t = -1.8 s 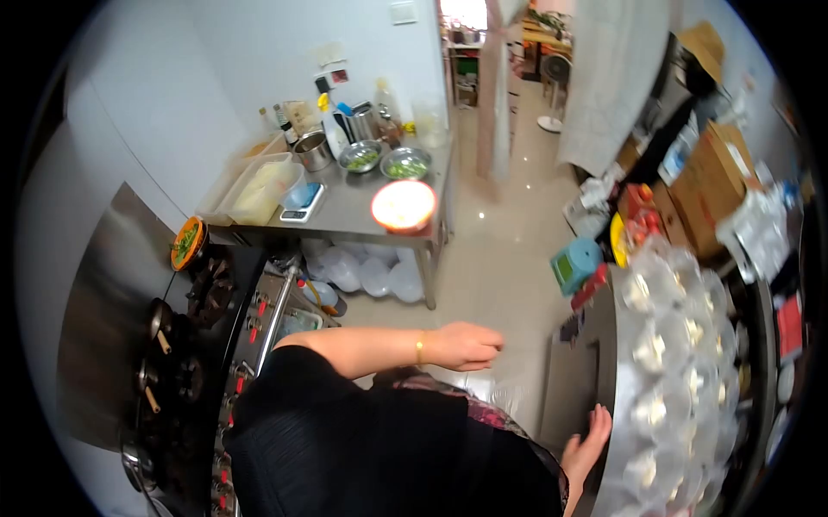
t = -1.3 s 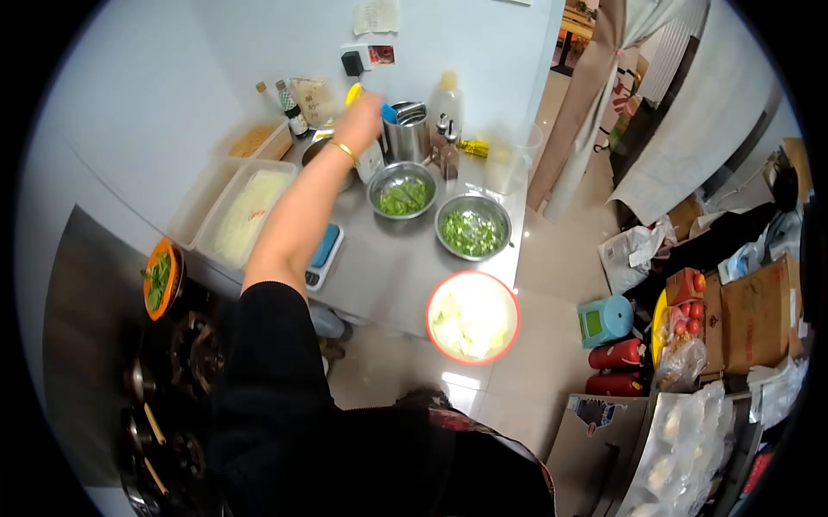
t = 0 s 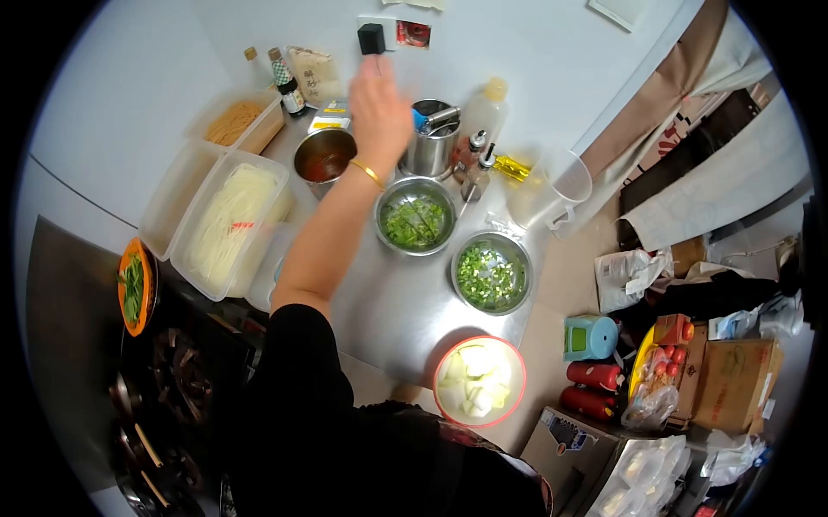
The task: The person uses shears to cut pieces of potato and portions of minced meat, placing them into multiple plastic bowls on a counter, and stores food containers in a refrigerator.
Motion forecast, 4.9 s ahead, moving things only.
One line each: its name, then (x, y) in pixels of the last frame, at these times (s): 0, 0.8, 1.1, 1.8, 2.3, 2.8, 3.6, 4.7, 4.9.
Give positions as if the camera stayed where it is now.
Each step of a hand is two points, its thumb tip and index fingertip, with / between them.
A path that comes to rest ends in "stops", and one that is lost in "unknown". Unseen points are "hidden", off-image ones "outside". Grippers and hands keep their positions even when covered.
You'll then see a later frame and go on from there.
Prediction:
left hand: (412, 96)/(400, 68) (476, 450)/(484, 456) outside outside unknown
right hand: (498, 470)/(515, 463) outside outside outside outside outside outside outside outside

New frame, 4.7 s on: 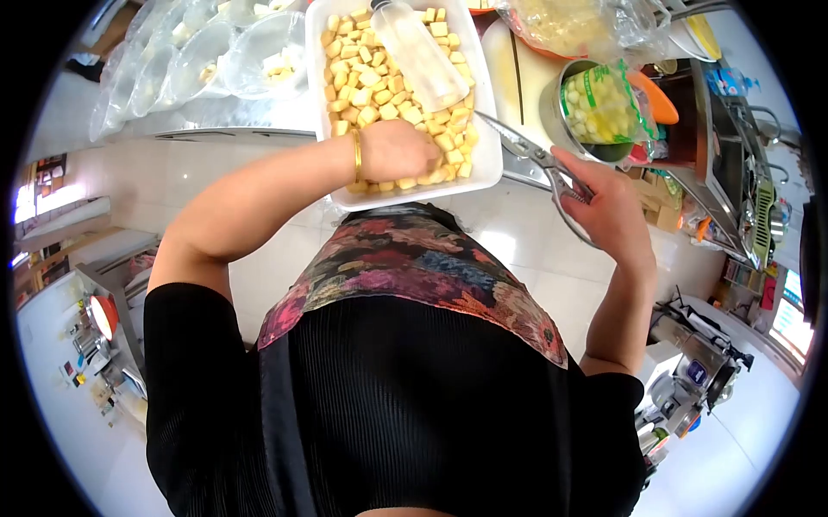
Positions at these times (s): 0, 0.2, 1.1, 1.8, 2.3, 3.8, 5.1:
metal kitchen shears: (546, 162) (537, 153) (158, 118) (219, 95) (387, 229) (178, 8) (192, 12)
yellow food cube: hidden hidden (212, 81) (257, 67) hidden hidden hidden
left hand: (417, 168)/(418, 164) (410, 162)/(418, 158) (200, 88)/(205, 87) (249, 62)/(252, 66) (366, 140)/(379, 145) outside outside
right hand: (566, 202)/(557, 155) (547, 195)/(542, 155) (197, 156)/(240, 132) (230, 108)/(259, 132) (420, 242)/(411, 234) (187, 44)/(235, 37) (209, 29)/(231, 52)

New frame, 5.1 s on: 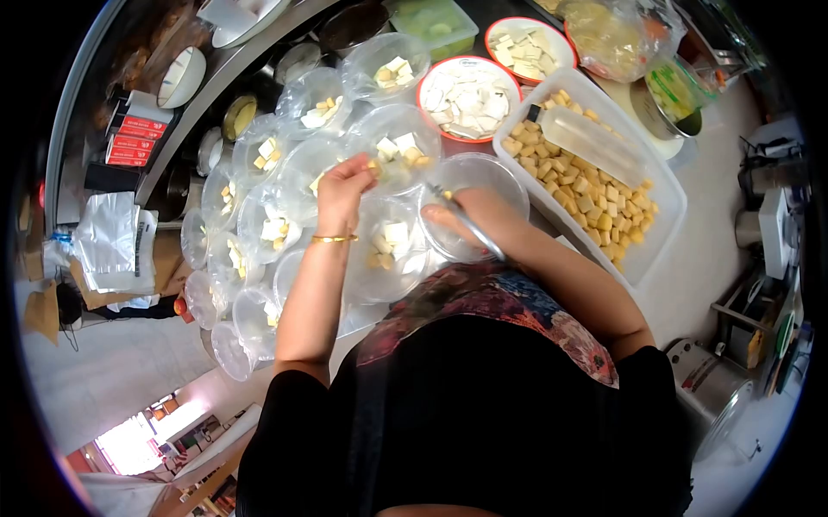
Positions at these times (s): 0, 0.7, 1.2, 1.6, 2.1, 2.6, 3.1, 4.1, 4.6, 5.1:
metal kitchen shears: (449, 202) (708, 312) (668, 249) (487, 201) (402, 152) (418, 101) (724, 250) (702, 289) stops
white plastic tub of yellow cubes: (590, 174) (590, 174) (590, 174) (590, 174) (590, 174) (590, 174) (603, 186) (621, 199) stops
yellow food cube: hidden hidden (636, 163) (416, 149) (359, 112) (387, 70) hidden hidden hidden hidden
left hand: (370, 169)/(366, 158) (640, 238)/(646, 238) (633, 167)/(638, 153) (410, 167)/(402, 146) (347, 121)/(353, 115) (378, 65)/(383, 68) (567, 157)/(587, 147) (616, 263)/(620, 263) (603, 269)/(609, 270) (602, 267)/(603, 269)
right hand: (428, 212)/(461, 224) (705, 306)/(691, 309) (661, 261)/(655, 247) (465, 254)/(497, 196) (376, 169)/(414, 166) (391, 102)/(427, 122) (719, 238)/(701, 245) (697, 284)/(687, 289) (696, 284)/(687, 290) (696, 289)/(687, 296)

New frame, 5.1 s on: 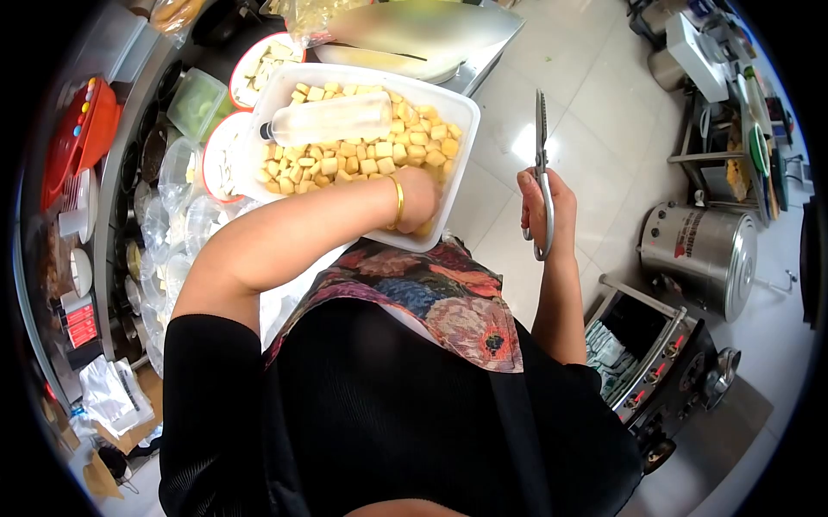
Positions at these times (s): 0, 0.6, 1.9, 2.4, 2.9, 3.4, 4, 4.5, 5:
metal kitchen shears: (541, 171) (472, 164) (233, 372) (211, 346) (211, 352) (229, 359) (241, 368) (229, 338) (191, 341)
handful of yellow food cubes: hidden (302, 180) (229, 370) (240, 382) (232, 374) (217, 375) (233, 376) (228, 367) (174, 335)
left hand: (409, 216)/(420, 215) (281, 146)/(321, 149) (216, 368)/(227, 357) (213, 370)/(236, 360) (218, 370)/(224, 354) (210, 372)/(209, 365) (225, 370)/(225, 365) (209, 360)/(221, 344) (171, 344)/(172, 334)
right hand: (521, 172)/(523, 185) (450, 177)/(455, 184) (242, 397)/(246, 366) (234, 375)/(223, 348) (228, 381)/(210, 342) (247, 394)/(235, 347) (247, 393)/(263, 368) (236, 363)/(258, 339) (198, 375)/(214, 336)

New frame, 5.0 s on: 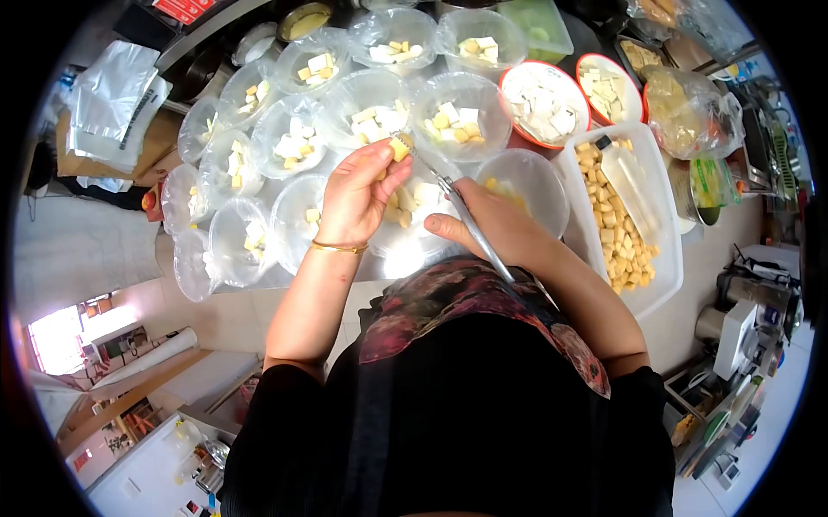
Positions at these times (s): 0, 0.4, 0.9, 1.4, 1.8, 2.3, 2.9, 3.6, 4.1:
metal kitchen shears: (448, 187) (394, 158) (388, 154) (394, 139) (421, 127) (414, 98) (412, 78) (530, 103) (711, 349)
handful of yellow food cubes: (399, 149) (355, 122) (332, 125) (342, 124) (338, 110) (380, 59) (381, 48) hidden hidden
left hand: (383, 150)/(391, 143) (338, 126)/(345, 122) (338, 123)/(338, 119) (344, 121)/(351, 117) (337, 103)/(349, 100) (367, 64)/(370, 61) (367, 51)/(371, 48) (374, 35)/(373, 22) (641, 271)/(651, 274)
right hand: (428, 226)/(465, 210) (372, 183)/(412, 178) (368, 168)/(406, 179) (367, 146)/(412, 168) (399, 137)/(432, 152) (386, 117)/(427, 114) (386, 91)/(423, 97) (502, 95)/(518, 116) (706, 337)/(697, 339)

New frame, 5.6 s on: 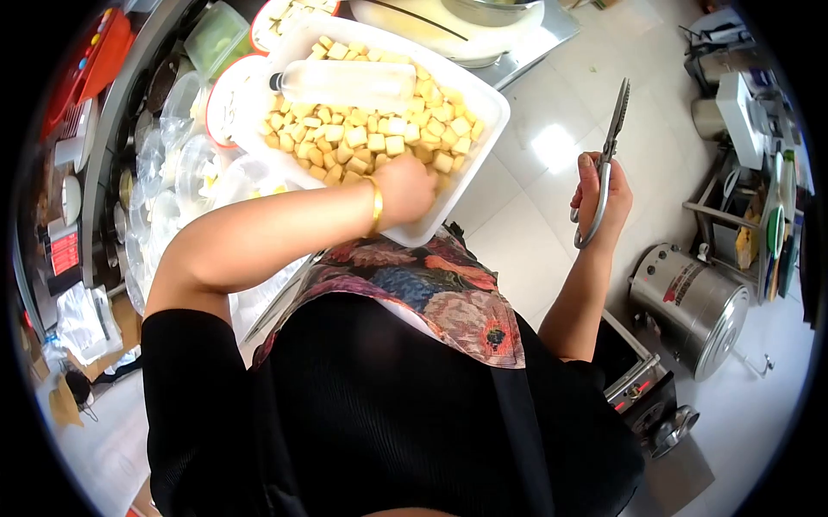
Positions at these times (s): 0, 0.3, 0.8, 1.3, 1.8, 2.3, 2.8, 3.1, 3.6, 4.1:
metal kitchen shears: (605, 159) (596, 148) (361, 175) (169, 336) (195, 355) (200, 353) (216, 348) (196, 333) (153, 332) (153, 317)
handful of yellow food cubes: hidden hidden (275, 219) (187, 357) (188, 363) (188, 358) (199, 355) (194, 350) (142, 334) (139, 319)
left hand: (416, 203)/(412, 195) (403, 192)/(400, 190) (282, 239)/(293, 208) (191, 360)/(185, 350) (192, 365)/(189, 357) (192, 361)/(192, 354) (204, 357)/(202, 352) (198, 350)/(193, 338) (140, 336)/(138, 327) (140, 323)/(138, 319)
right hand: (583, 156)/(583, 162) (570, 149)/(573, 155) (336, 220)/(335, 178) (185, 362)/(179, 339) (210, 386)/(200, 344) (207, 377)/(216, 350) (220, 368)/(232, 348) (199, 353)/(221, 335) (158, 359)/(170, 327) (160, 342)/(166, 314)

